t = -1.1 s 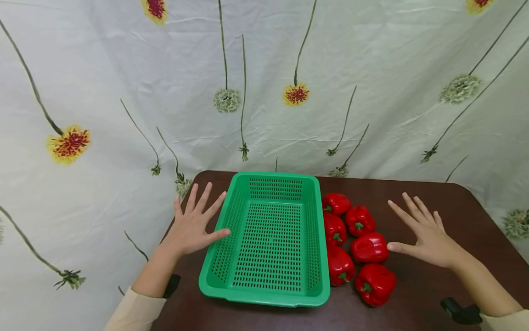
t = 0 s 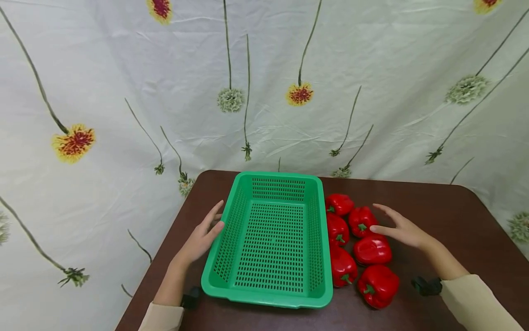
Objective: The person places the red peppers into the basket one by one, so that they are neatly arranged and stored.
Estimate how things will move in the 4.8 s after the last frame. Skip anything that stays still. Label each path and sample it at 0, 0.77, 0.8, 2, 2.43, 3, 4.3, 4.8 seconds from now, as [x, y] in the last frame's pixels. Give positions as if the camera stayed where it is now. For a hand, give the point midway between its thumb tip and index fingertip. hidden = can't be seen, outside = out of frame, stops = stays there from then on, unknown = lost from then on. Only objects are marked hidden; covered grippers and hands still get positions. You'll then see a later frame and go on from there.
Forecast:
red bell pepper: [363, 222] [363, 222] [363, 222] [362, 221] [366, 217] [366, 211] [340, 200] [327, 197]
right hand: [362, 215] [354, 213] [354, 213] [354, 212] [358, 208] [357, 202] [333, 193] [318, 190]

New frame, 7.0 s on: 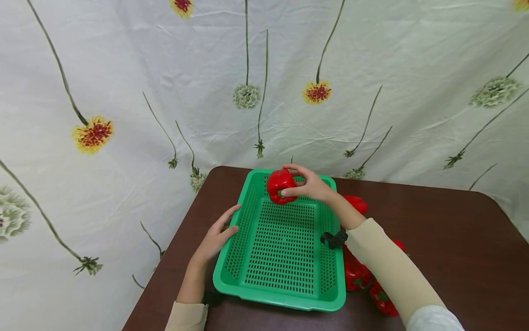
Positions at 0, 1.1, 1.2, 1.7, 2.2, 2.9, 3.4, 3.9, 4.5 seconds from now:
red bell pepper: [282, 187] [265, 196] [265, 197] [265, 200] [265, 206] stops
right hand: [272, 178] [255, 188] [254, 189] [253, 193] [252, 199] [253, 199] [252, 199] [252, 194] [253, 186]

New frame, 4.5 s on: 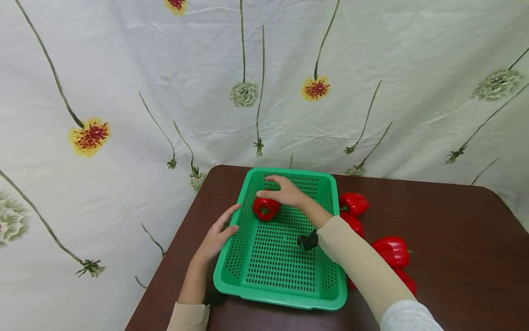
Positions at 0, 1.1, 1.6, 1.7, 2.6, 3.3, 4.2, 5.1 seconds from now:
right hand: [252, 185] [292, 179] [319, 180] [324, 180] [345, 184] [342, 191] [339, 196] [345, 189]

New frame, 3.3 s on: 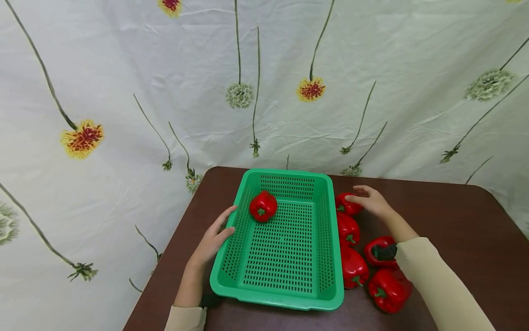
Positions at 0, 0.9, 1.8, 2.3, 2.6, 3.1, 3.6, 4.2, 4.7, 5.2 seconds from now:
red bell pepper: [348, 204] [348, 204] [351, 199] [355, 190] [353, 183] [346, 177] [333, 178] [318, 185] [308, 192] [300, 198]
right hand: [339, 192] [336, 197] [342, 189] [346, 180] [346, 173] [338, 167] [326, 168] [310, 176] [299, 182] [289, 189]

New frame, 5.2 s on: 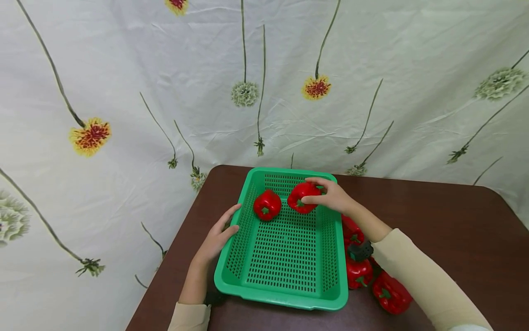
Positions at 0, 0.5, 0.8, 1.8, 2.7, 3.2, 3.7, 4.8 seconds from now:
red bell pepper: [304, 198] [302, 201] [300, 204] [296, 211] stops
right hand: [293, 188] [289, 193] [285, 197] [281, 203] [291, 192] [320, 193] [353, 206] [378, 231]

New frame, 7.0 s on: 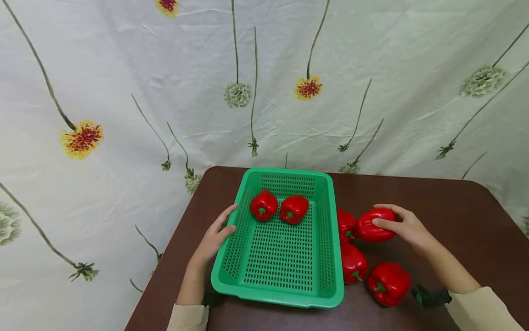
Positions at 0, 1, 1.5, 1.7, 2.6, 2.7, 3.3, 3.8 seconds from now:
red bell pepper: [375, 225] [348, 208] [331, 202] [323, 200] [277, 201] [271, 204] [258, 215] [258, 221]
right hand: [365, 211] [336, 196] [319, 191] [310, 191] [264, 192] [260, 194] [245, 206] [245, 212]

